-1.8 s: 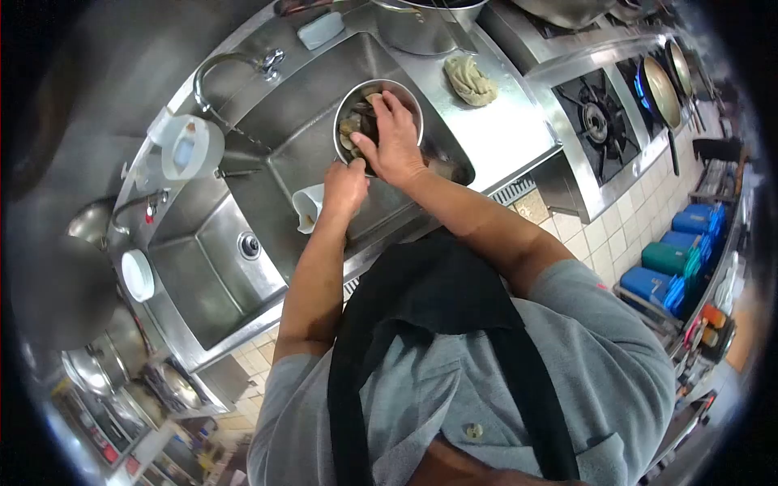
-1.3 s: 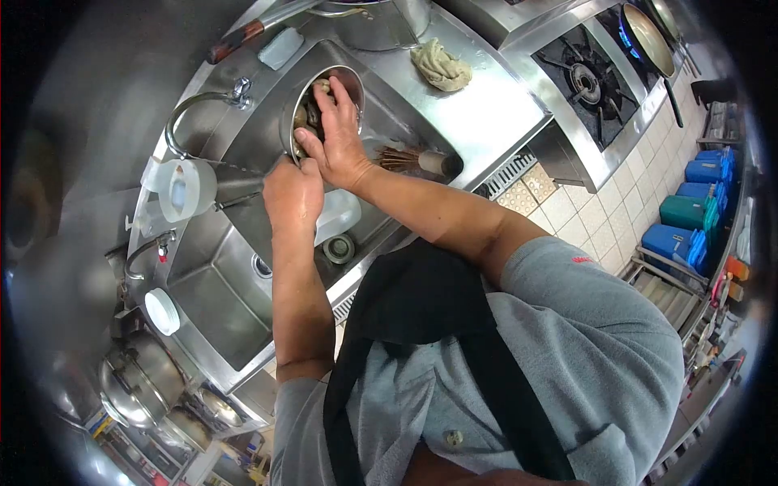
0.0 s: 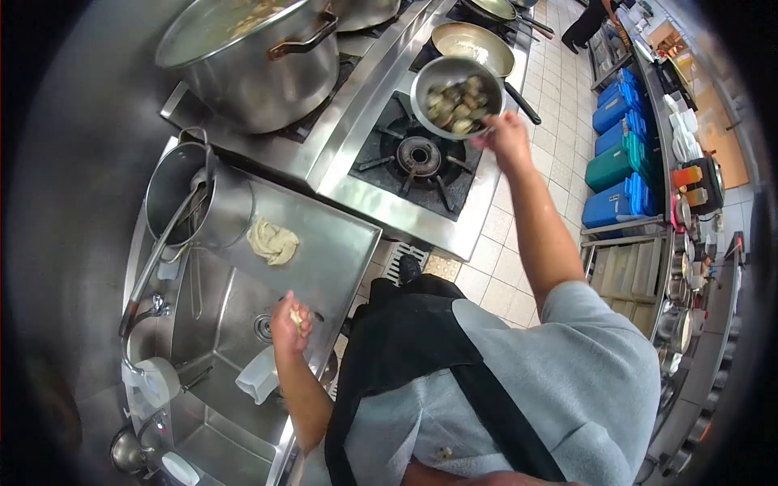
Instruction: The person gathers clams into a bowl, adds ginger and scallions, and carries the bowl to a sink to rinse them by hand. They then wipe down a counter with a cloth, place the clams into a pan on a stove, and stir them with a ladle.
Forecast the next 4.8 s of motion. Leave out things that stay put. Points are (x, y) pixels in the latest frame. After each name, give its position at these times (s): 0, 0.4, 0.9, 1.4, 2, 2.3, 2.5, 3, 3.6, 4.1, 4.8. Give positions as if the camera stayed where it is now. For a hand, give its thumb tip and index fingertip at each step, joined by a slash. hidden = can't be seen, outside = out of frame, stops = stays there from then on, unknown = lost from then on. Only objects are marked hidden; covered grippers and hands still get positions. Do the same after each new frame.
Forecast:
small steel mixing bowl: (457, 97) (496, 46) (479, 42) (323, 248) (317, 263) (317, 266) (318, 271) (317, 277) (307, 305) (241, 324) (245, 302)
batch of clams: (458, 104) (490, 54) (480, 54) (469, 54) stops
ginger strips and scallion pieces: (297, 318) (300, 340) (294, 337) (305, 304) (320, 263) (327, 267) (319, 271) (319, 276) (313, 301) (250, 319) (252, 298)
left hand: (286, 294)/(293, 308) (285, 313)/(294, 324) (275, 314)/(284, 324) (255, 271)/(266, 268) (282, 275)/(278, 248) (294, 271)/(290, 246) (261, 287)/(255, 269) (163, 320)/(174, 315) (164, 306)/(172, 298) (182, 365)/(183, 357) (183, 359)/(185, 356)
right hand: (485, 118)/(489, 119) (510, 57)/(514, 59) (494, 64)/(502, 73) (354, 248)/(362, 248) (339, 275)/(343, 276) (343, 277)/(347, 276) (345, 277)/(351, 277) (342, 297)/(344, 295) (330, 324)/(334, 321) (252, 331)/(259, 329) (259, 315)/(264, 314)

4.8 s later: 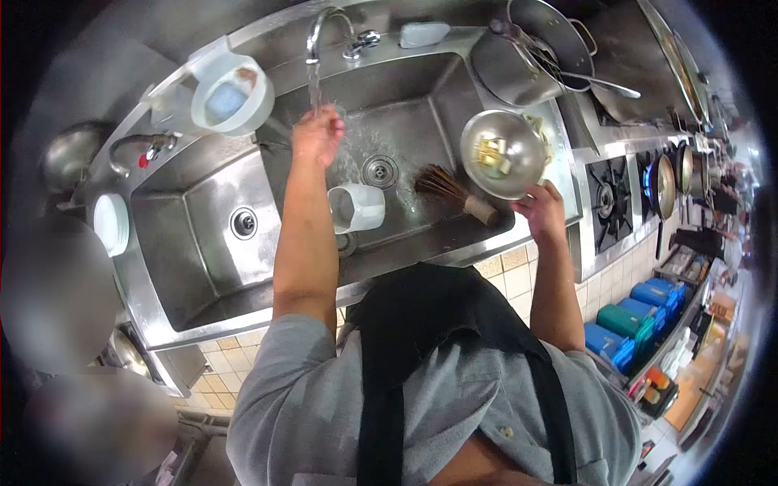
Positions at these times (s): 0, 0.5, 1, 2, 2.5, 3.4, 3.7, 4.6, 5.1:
small steel mixing bowl: (503, 154) (559, 192) stops
ginger strips and scallion pieces: (492, 154) (545, 188) stops
long steel ladle with wooden handle: (525, 45) (525, 45) (525, 45) (525, 45) (584, 67) (636, 307) (583, 345) (534, 348) (540, 335)
pale yellowish cleaning cloth: (542, 140) (542, 140) (542, 140) (542, 140) (542, 140) (542, 140) (542, 140) (516, 133) (421, 231)
left hand: (331, 110)/(334, 110) (331, 113)/(330, 106) (374, 41)/(378, 37) (374, 24)/(389, 41) outside/(571, 34) (594, 344)/(608, 339) (556, 155)/(548, 142) (510, 146)/(520, 132) (427, 242)/(413, 232)
right hand: (531, 183)/(530, 186) (569, 223)/(563, 225) (557, 269)/(551, 270) (508, 331)/(507, 332) (512, 315)/(508, 318) (624, 319)/(625, 299) (573, 352)/(573, 346) (524, 356)/(521, 351) (532, 343)/(531, 339)

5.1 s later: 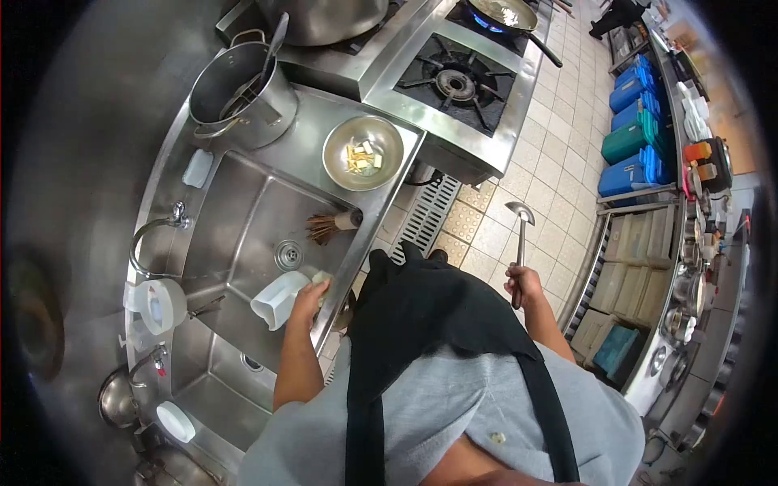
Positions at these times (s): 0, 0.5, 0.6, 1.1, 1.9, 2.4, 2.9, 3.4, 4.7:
long steel ladle with wooden handle: (520, 252) (533, 259) (535, 268) (536, 315) (593, 266) (601, 230) (606, 201) (623, 169) (576, 15)
pale yellowish cleaning cloth: (321, 279) (319, 274) (318, 274) (309, 281) (397, 86) (423, 31) (515, 58) (494, 169) (487, 133)
left hand: (325, 286)/(321, 284) (326, 276)/(319, 270) (327, 274)/(318, 271) (310, 267)/(306, 265) (418, 86)/(386, 85) (432, 38)/(417, 39) (522, 72)/(515, 60) (507, 179)/(492, 173) (509, 134)/(485, 137)
right hand: (512, 270)/(511, 266) (530, 281)/(529, 274) (531, 289)/(530, 283) (530, 330)/(530, 331) (590, 283)/(589, 284) (597, 279)/(596, 279) (624, 228)/(621, 229) (631, 176)/(632, 180) (616, 37)/(603, 31)

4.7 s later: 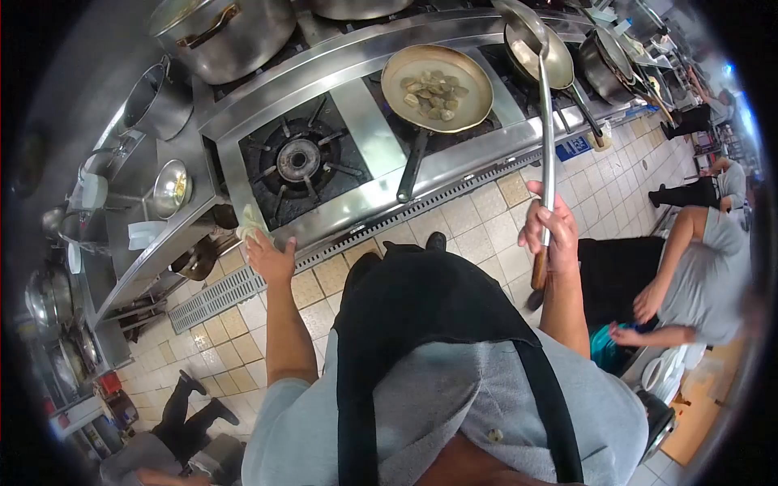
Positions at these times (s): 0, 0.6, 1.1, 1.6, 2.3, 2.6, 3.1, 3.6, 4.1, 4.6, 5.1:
long steel ladle with wooden handle: (547, 140) (495, 128) (511, 137) (501, 143) (493, 134) (510, 130) (532, 105) (606, 102) (599, 75) (473, 83) (329, 158)
pale yellowish cleaning cloth: (252, 227) (257, 230) (258, 228) (260, 233) (259, 225) (260, 229) (259, 230) (258, 230) (393, 275) (451, 323) (413, 354)
left hand: (288, 239)/(254, 229) (323, 243)/(264, 225) stops
right hand: (544, 209)/(532, 184) (516, 154)/(507, 151) (540, 178)/(527, 160) (529, 181)/(521, 158) (520, 151)/(506, 146) (534, 164)/(521, 149) (544, 151)/(542, 128) (603, 124)/(602, 119) (612, 102)/(604, 92) (517, 90)/(493, 86) (335, 180)/(335, 177)

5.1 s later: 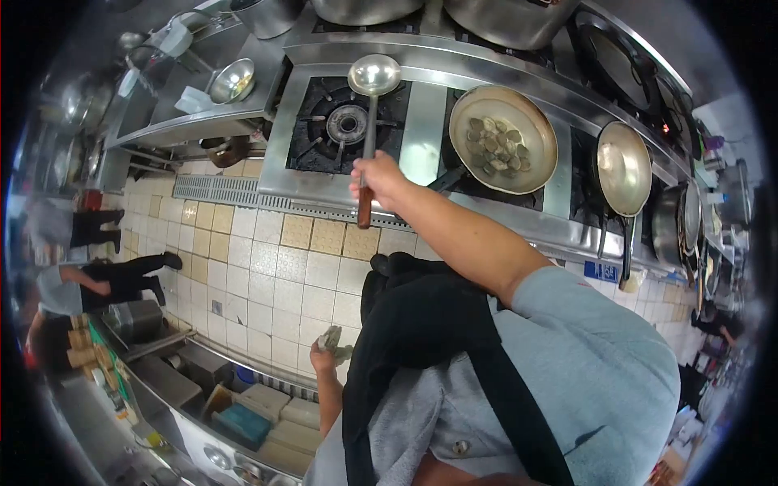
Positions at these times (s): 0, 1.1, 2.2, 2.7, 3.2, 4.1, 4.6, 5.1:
pale yellowish cleaning cloth: (334, 345) (571, 112) (541, 215) (315, 265) (269, 166) (202, 124) (155, 134) (137, 139)
left hand: (330, 346)/(323, 333) (378, 274)/(367, 264) (319, 372)/(315, 366) (316, 368)/(312, 363) (324, 362)/(320, 357) (196, 278)/(201, 281) (211, 288)/(214, 291) (115, 170)/(119, 170)
right hand: (356, 162)/(360, 160) (576, 102)/(575, 93) (518, 232)/(523, 212) (342, 241)/(315, 233) (279, 184)/(267, 173) (209, 121)/(204, 114) (157, 128)/(156, 126) (137, 134)/(136, 130)

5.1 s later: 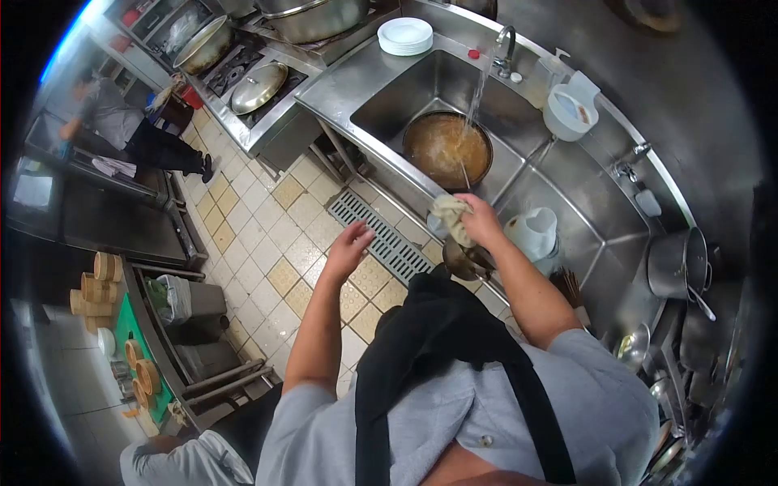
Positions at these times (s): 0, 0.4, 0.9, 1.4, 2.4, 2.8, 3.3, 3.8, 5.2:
pale yellowish cleaning cloth: (450, 219) (338, 118) (357, 59) (378, 55) (485, 99) (478, 65) (490, 69) (476, 90) (492, 161)
left hand: (370, 236)/(365, 225) (335, 107)/(337, 105) (366, 71)/(358, 56) (368, 62)/(370, 52) (492, 83)/(493, 82) (488, 59)/(493, 58) (500, 60)/(506, 60) (491, 80)/(493, 84) (493, 68)/(495, 59)
right hand: (460, 214)/(454, 197) (445, 143)/(443, 124) (494, 193)/(501, 197) (473, 188)/(480, 187) (488, 114)/(507, 120) (463, 69)/(472, 65) (479, 77)/(482, 80) (463, 98)/(469, 101) (478, 155)/(479, 159)

